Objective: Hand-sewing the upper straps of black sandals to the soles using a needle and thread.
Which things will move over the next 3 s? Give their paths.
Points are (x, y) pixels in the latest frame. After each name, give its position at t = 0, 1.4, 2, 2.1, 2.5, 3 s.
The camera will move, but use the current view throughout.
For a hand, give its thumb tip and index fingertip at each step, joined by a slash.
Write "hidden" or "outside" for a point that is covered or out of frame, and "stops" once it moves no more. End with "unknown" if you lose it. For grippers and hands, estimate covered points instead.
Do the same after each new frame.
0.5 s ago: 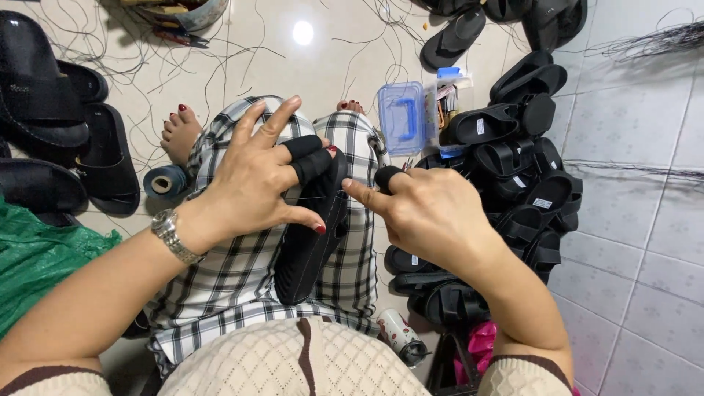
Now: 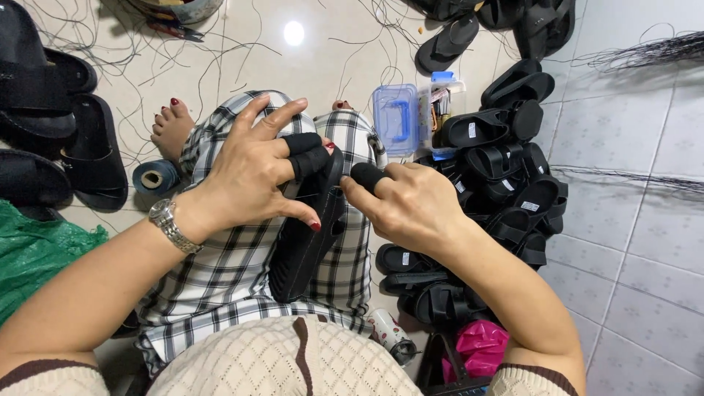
wooden-handled sewing awl: (368, 190) (400, 211) (391, 208) (381, 209) (484, 190) (398, 196)
thin sewing thread: (319, 195) (313, 190) (315, 194) (316, 191) (313, 181) hidden
left hand: (314, 225)/(319, 161) (309, 225)/(291, 171) (324, 227)/(313, 176) (316, 218)/(307, 181) (161, 169)/(147, 158) (309, 250)/(326, 234)
right hand: (372, 194)/(347, 175) (364, 218)/(374, 189) (382, 218)/(378, 210) (379, 212)/(373, 204) (458, 175)/(461, 160) (411, 179)/(399, 186)

